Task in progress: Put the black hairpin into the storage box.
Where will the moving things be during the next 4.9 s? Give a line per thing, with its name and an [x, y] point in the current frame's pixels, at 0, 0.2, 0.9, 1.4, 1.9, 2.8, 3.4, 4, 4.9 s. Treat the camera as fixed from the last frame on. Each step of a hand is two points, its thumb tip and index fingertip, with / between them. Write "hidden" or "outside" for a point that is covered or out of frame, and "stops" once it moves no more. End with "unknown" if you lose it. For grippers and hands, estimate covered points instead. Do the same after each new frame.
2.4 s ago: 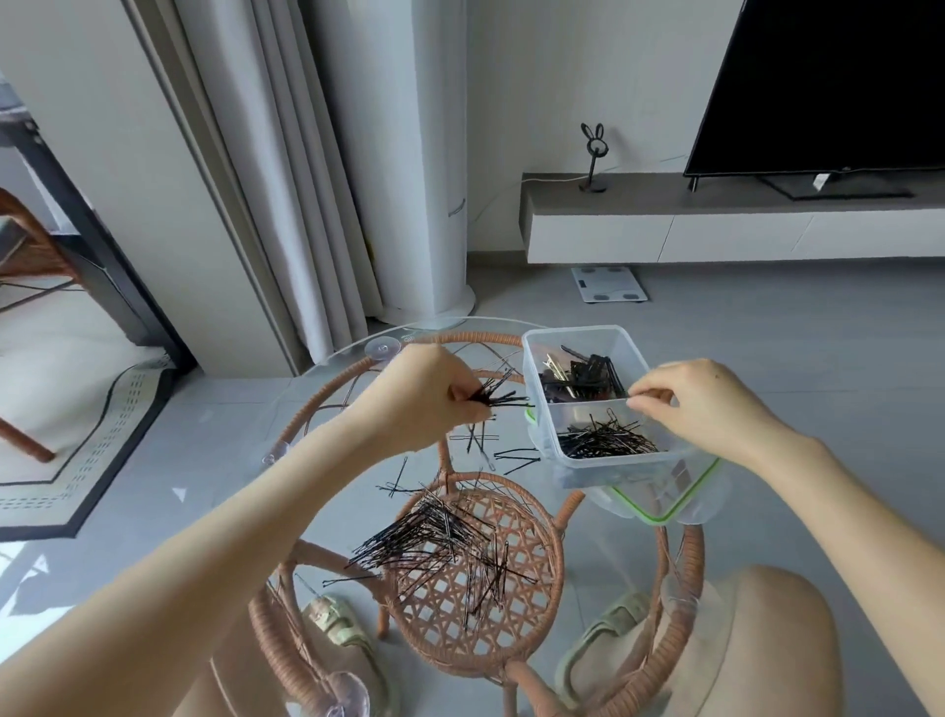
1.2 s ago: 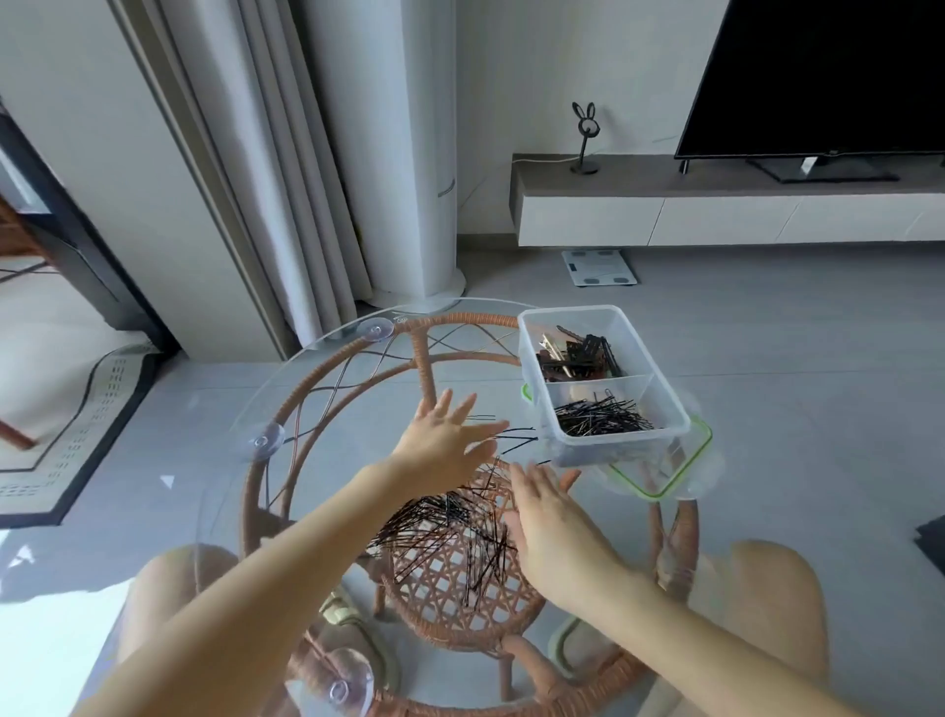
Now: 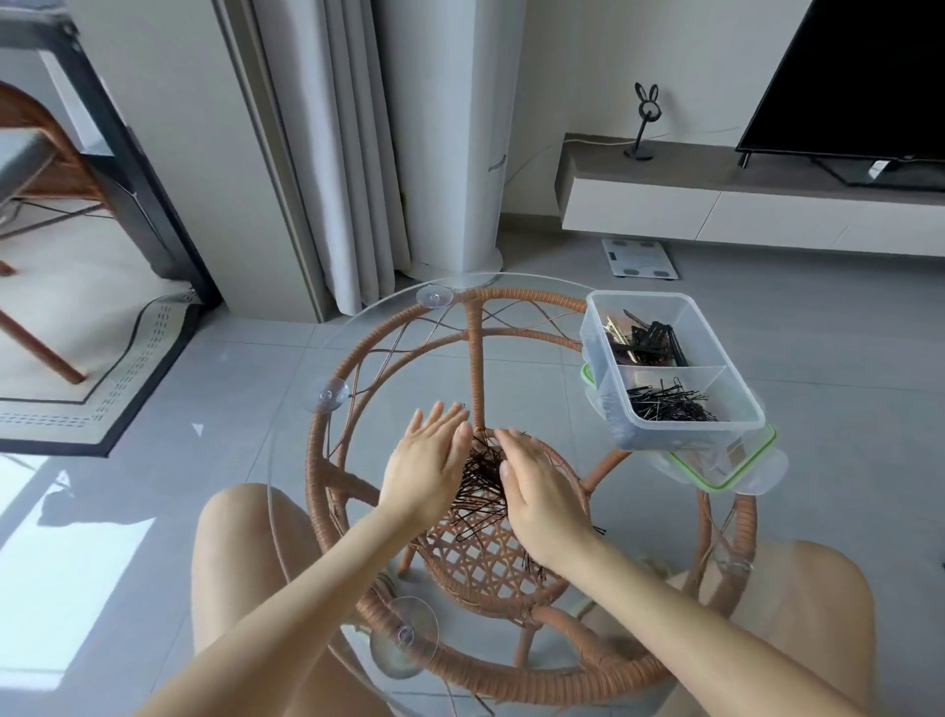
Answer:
bunch of black hairpins: [481, 485] [492, 494] [481, 478] [481, 466] [478, 463] [521, 471] [521, 471] [521, 471] [515, 485]
left hand: [466, 420]/[469, 402] [446, 409]/[462, 399] [464, 503]/[474, 416] [454, 471]/[453, 455] [445, 447]/[454, 446] [623, 346]/[603, 358] [685, 374]/[678, 371] [481, 449]/[469, 406] [554, 548]/[501, 436]
right hand: [503, 456]/[495, 419] [541, 474]/[524, 436] [478, 502]/[482, 445] [519, 446]/[523, 442] [669, 372]/[671, 367] [734, 362]/[721, 363] [694, 413]/[686, 426] [590, 500]/[564, 484] [526, 398]/[513, 384]

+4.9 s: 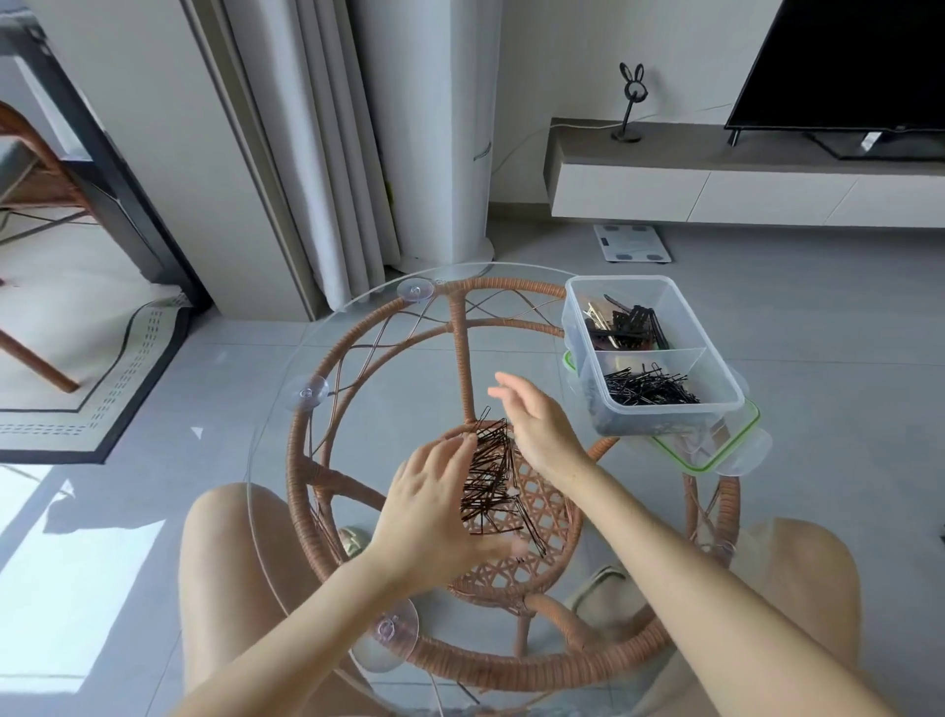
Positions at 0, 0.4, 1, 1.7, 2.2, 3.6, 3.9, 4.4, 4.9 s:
bunch of black hairpins: [490, 476] [489, 487] [461, 485] [480, 478] [503, 468] [517, 356] [629, 334] [653, 386] [655, 385]
left hand: [531, 537]/[480, 428] [499, 493]/[491, 432] [473, 518]/[446, 451] [484, 495]/[466, 443] [499, 467]/[497, 440] [514, 370]/[497, 383] [633, 332]/[610, 333] [680, 387]/[666, 363] [476, 416]/[466, 395]
right hand: [505, 388]/[493, 374] [502, 506]/[483, 441] [482, 487]/[482, 477] [549, 410]/[550, 410] [649, 376]/[648, 374] [657, 347]/[659, 361] [704, 355]/[696, 372] [729, 351]/[719, 357] [567, 495]/[575, 488]

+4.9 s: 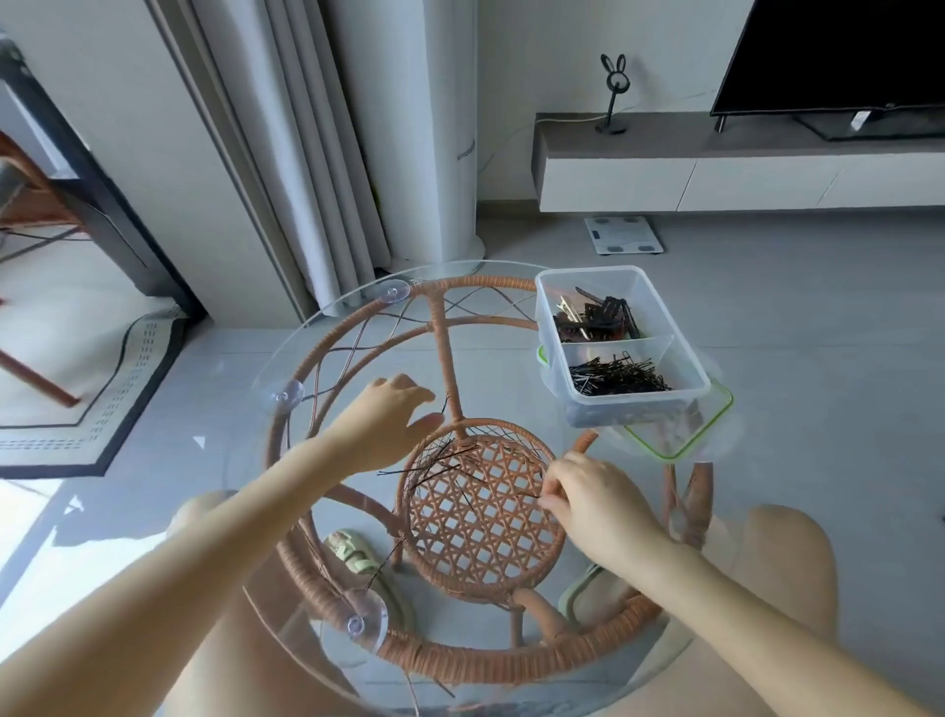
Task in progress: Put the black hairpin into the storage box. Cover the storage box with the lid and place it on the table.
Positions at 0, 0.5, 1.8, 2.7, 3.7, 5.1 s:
green-rimmed lid with flower print: [661, 409] [661, 409] [661, 409] [661, 409] [661, 409] [618, 246]
left hand: [442, 417]/[435, 396] [416, 470]/[441, 460] [428, 529]/[428, 488] [431, 539]/[401, 516] [585, 362]/[566, 367] [500, 356]/[503, 352]
right hand: [534, 491]/[543, 483] [452, 385]/[448, 391] [432, 571]/[429, 467] [533, 403]/[544, 412] [711, 359]/[713, 373] [701, 273]/[709, 282]

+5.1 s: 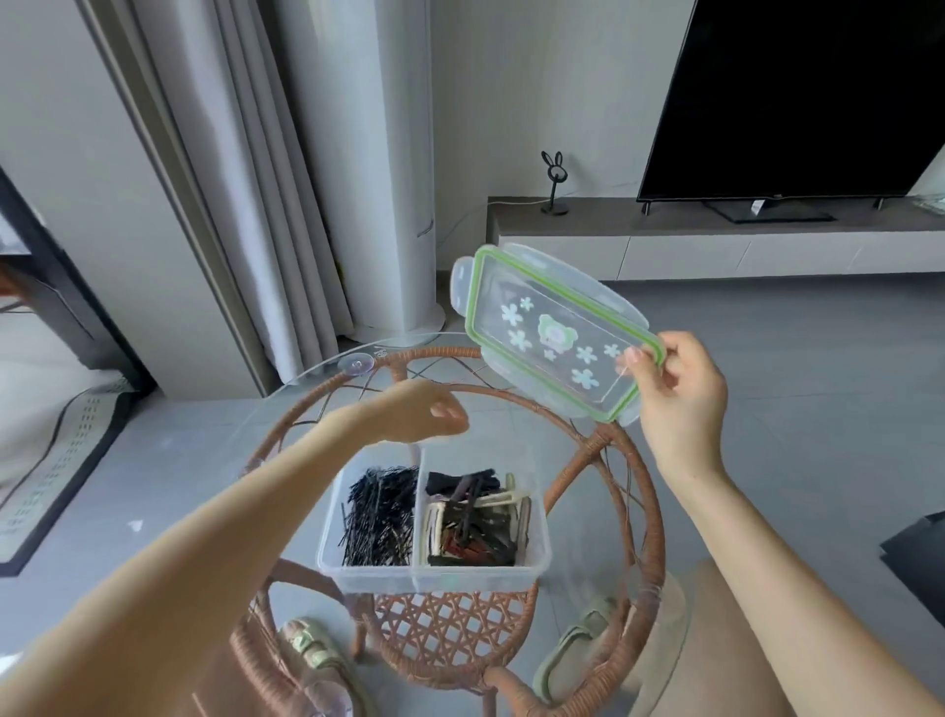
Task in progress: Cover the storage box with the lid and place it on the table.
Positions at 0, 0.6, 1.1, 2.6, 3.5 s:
clear plastic divided storage box: [436, 517] [436, 517] [436, 517] [438, 520] [386, 523]
green-rimmed lid with flower print: [558, 334] [440, 473] [437, 501] [439, 507] [384, 505]
left hand: [463, 426]/[466, 421] [343, 458]/[332, 471] [341, 499]/[326, 507] [350, 482]/[313, 542] [339, 493]/[282, 560]
right hand: [631, 350]/[638, 358] [549, 501]/[510, 493] [577, 528]/[508, 523] [503, 492]/[537, 510] [433, 466]/[488, 495]

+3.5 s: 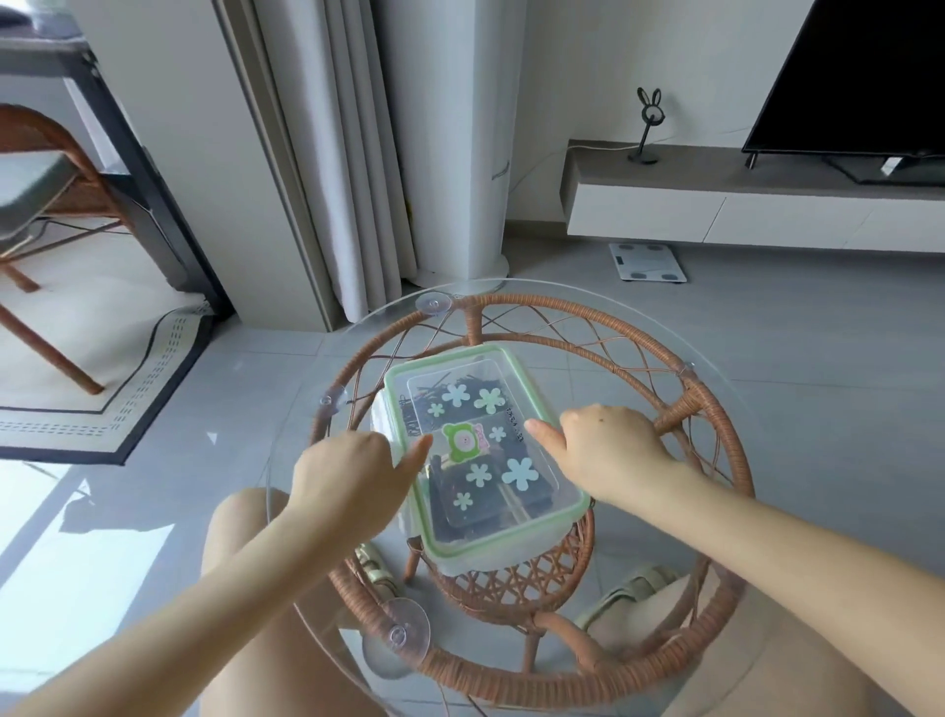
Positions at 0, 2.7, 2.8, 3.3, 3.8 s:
clear plastic divided storage box: [475, 461] [454, 461] [473, 469] [496, 499] [498, 502]
green-rimmed lid with flower print: [475, 444] [455, 456] [473, 465] [497, 495] [499, 498]
left hand: [429, 426]/[373, 482] [416, 425]/[422, 436] [438, 430]/[446, 437] [451, 469]/[453, 459] [427, 494]/[432, 486]
right hand: [526, 412]/[580, 448] [532, 381]/[540, 359] stops

